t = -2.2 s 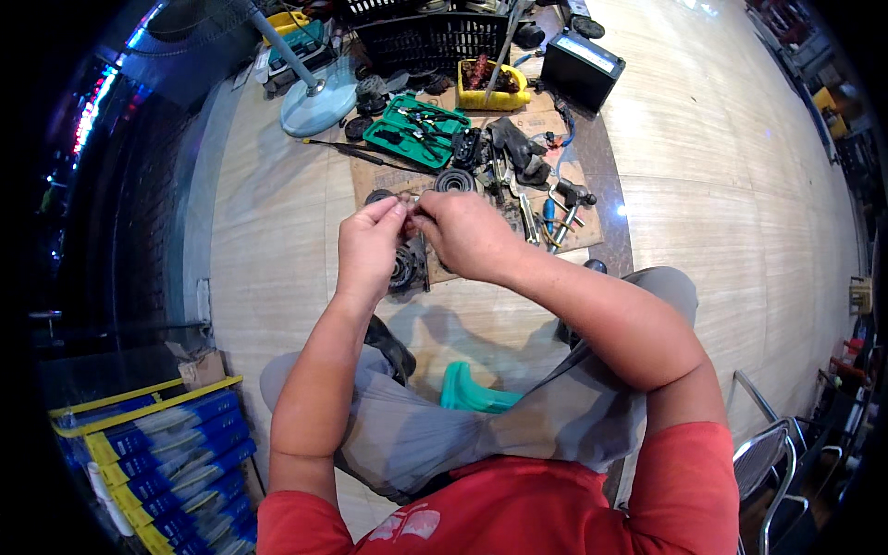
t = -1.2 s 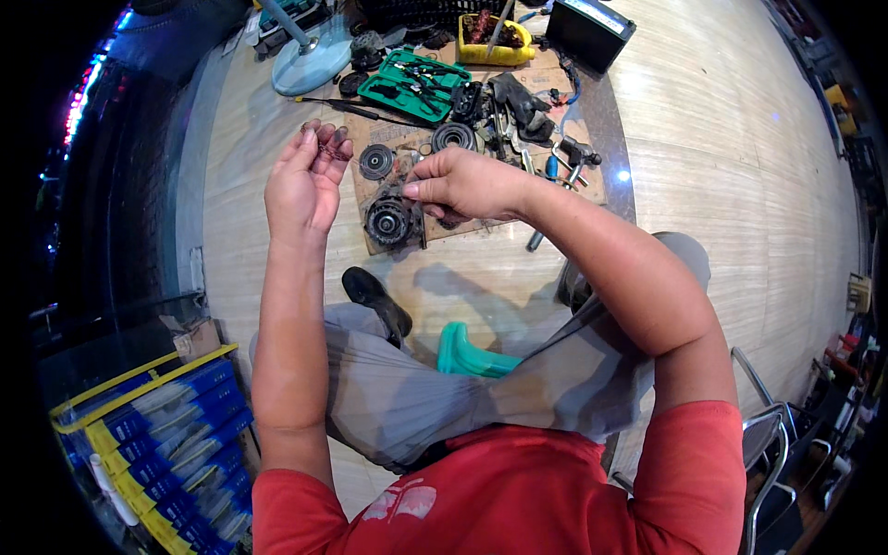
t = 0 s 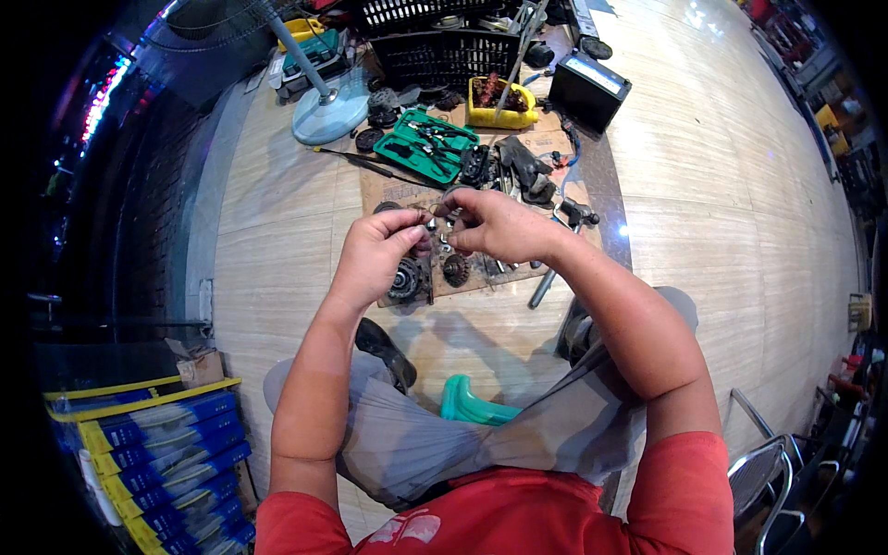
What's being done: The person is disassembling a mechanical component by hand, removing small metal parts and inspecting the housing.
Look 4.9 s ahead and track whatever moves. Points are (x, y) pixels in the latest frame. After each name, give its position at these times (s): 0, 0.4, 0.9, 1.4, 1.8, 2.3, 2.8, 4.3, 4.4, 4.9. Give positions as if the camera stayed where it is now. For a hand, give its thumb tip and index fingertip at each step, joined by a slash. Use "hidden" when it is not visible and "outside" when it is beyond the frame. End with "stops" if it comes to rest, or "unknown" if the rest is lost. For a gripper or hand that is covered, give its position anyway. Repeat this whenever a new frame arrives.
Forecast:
small bundle of copper wire: (427, 218) (432, 214) (429, 222) (427, 222) (429, 218) (430, 228) (436, 232) (465, 309) (462, 303) (455, 290)
left hand: (419, 230)/(427, 218) (420, 233)/(424, 219) (428, 236)/(421, 220) (422, 229)/(416, 210) (420, 236)/(424, 218) (421, 240)/(419, 234) (426, 245)/(419, 243) (453, 322)/(456, 318) (450, 314)/(451, 304) (443, 305)/(430, 304)
right hand: (451, 236)/(447, 220) (442, 226)/(438, 212) (434, 232)/(427, 220) (434, 221)/(429, 214) (437, 218)/(426, 211) (447, 207)/(444, 199) (443, 222)/(449, 227) (481, 315)/(495, 303) (477, 309)/(494, 298) (474, 295)/(493, 284)

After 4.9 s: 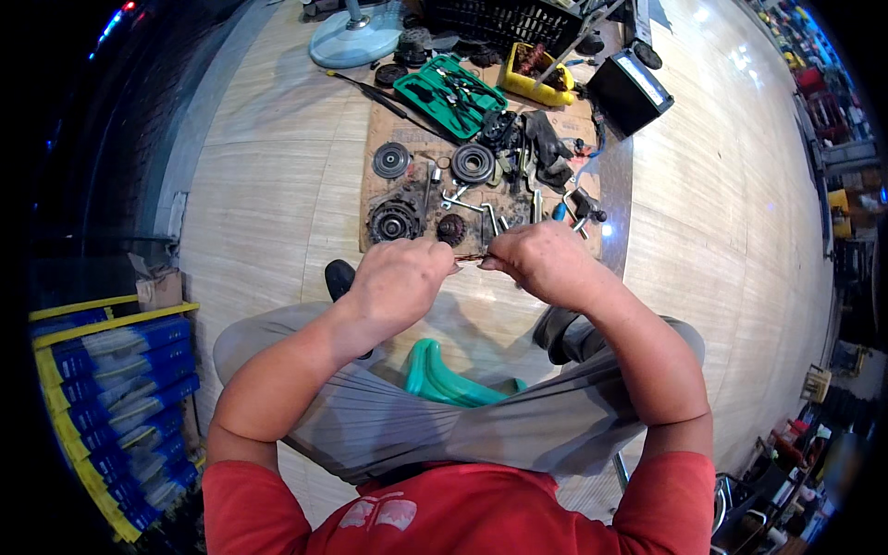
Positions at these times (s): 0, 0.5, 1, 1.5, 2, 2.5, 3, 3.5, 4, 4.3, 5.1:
small bundle of copper wire: (469, 258) (471, 251) (472, 249) (476, 242) (471, 263) (468, 231) (471, 237) (467, 245) (466, 224) (468, 225) (483, 208)
left hand: (452, 272)/(437, 267) (448, 251)/(446, 280) (451, 242)/(454, 274) (451, 243)/(437, 270) (461, 265)/(456, 274) (454, 234)/(452, 232) (460, 243)/(461, 238) (456, 250)/(455, 253) (440, 231)/(445, 223) (441, 235)/(450, 223) (457, 227)/(468, 211)
right hand: (490, 269)/(511, 261) (507, 252)/(511, 249) (516, 248)/(515, 243) (515, 242)/(515, 237) (490, 260)/(493, 257) (495, 249)/(488, 217) (482, 241)/(487, 235) (477, 261)/(481, 247) (489, 232)/(499, 227) (490, 233)/(500, 226) (501, 215)/(515, 213)

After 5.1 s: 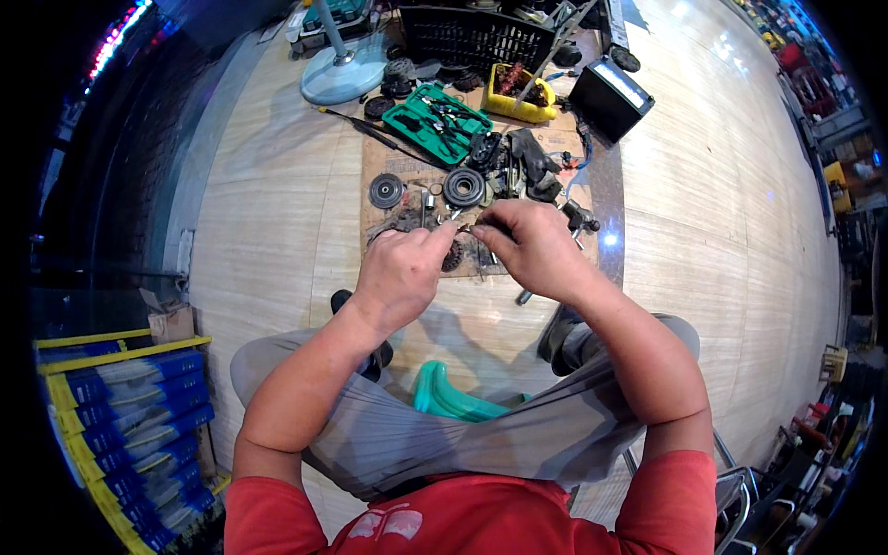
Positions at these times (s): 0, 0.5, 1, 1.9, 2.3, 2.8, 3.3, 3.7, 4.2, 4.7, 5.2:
small bundle of copper wire: (463, 229) (456, 228) (458, 240) (460, 240) (459, 230) (461, 233) (465, 222) (477, 228) (473, 220) (494, 216) (488, 213)
left hand: (442, 249)/(451, 233) (440, 238)/(449, 245) (441, 260)/(437, 255) (452, 247)/(461, 258) (450, 240)/(445, 233) (449, 246)/(457, 259) (459, 243)/(454, 232) (464, 240)/(473, 252) (467, 237)/(469, 236) (486, 230)/(486, 251) (478, 225)/(473, 227)
right hand: (480, 234)/(494, 231) (471, 242)/(474, 236) (473, 247)/(483, 239) (467, 248)/(463, 240) (475, 231)/(474, 223) (475, 233)/(469, 222) (480, 213)/(479, 210) (488, 211)/(479, 207) (488, 210)/(484, 209) (496, 213)/(500, 221) (500, 207)/(501, 215)

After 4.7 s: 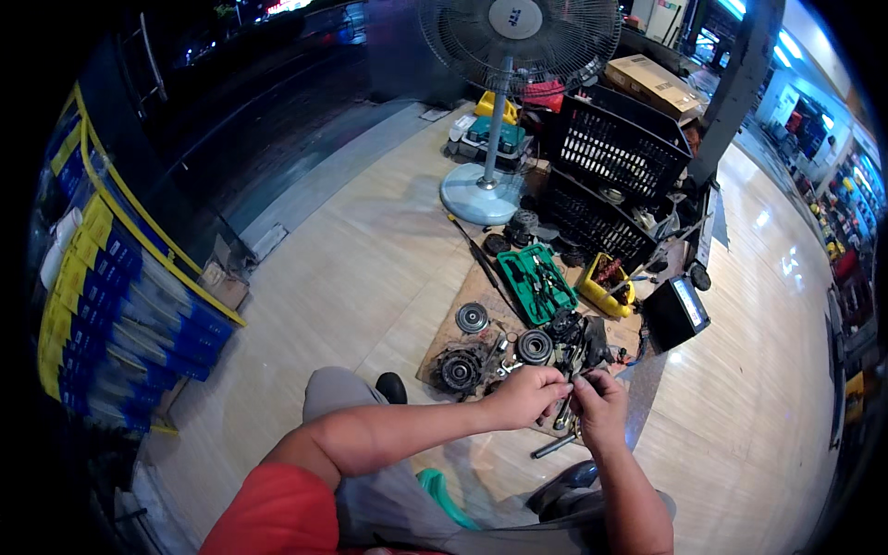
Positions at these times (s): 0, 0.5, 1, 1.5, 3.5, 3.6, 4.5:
left hand: (568, 388)/(560, 402) (564, 382)/(557, 382) (566, 399)/(560, 409) (558, 389)/(557, 402) (559, 394)/(557, 394) (559, 394)/(557, 392) (553, 382)/(549, 392)

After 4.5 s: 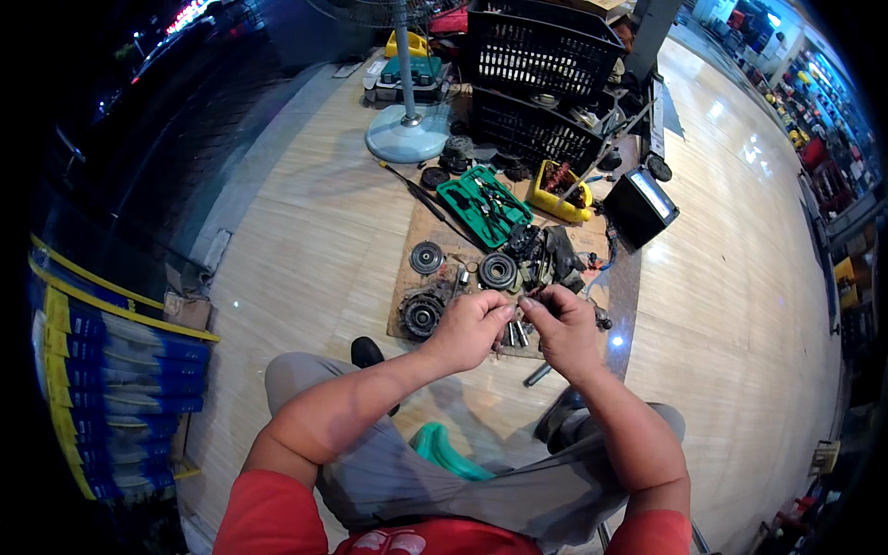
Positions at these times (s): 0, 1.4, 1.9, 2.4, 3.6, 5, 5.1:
left hand: (509, 309)/(508, 321) (509, 321)/(508, 323) (509, 327)/(511, 335) (509, 322)/(511, 334) (488, 289)/(492, 303) (499, 321)/(498, 327) (498, 319)/(498, 324)

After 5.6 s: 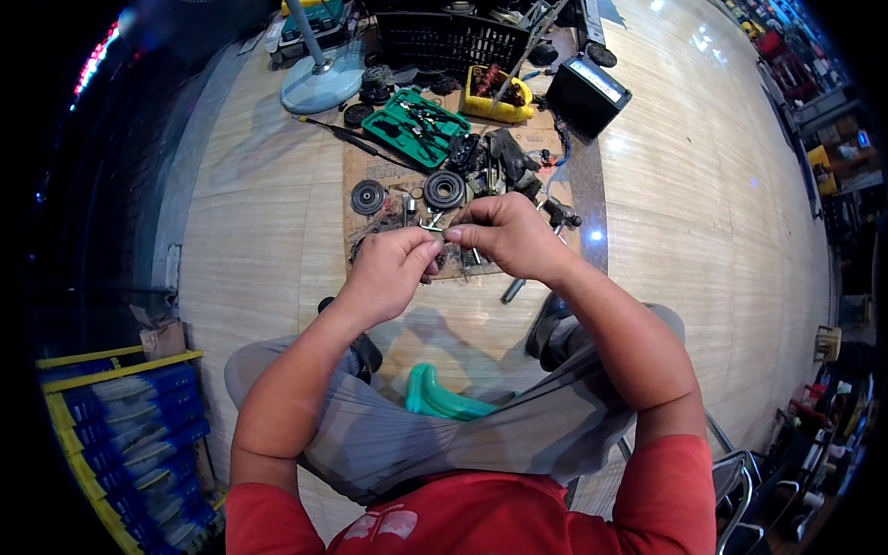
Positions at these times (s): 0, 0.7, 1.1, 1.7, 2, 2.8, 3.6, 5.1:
small bundle of copper wire: (448, 228) (446, 227) (447, 230) (444, 235) (445, 238) (443, 232) (448, 234) (441, 244)

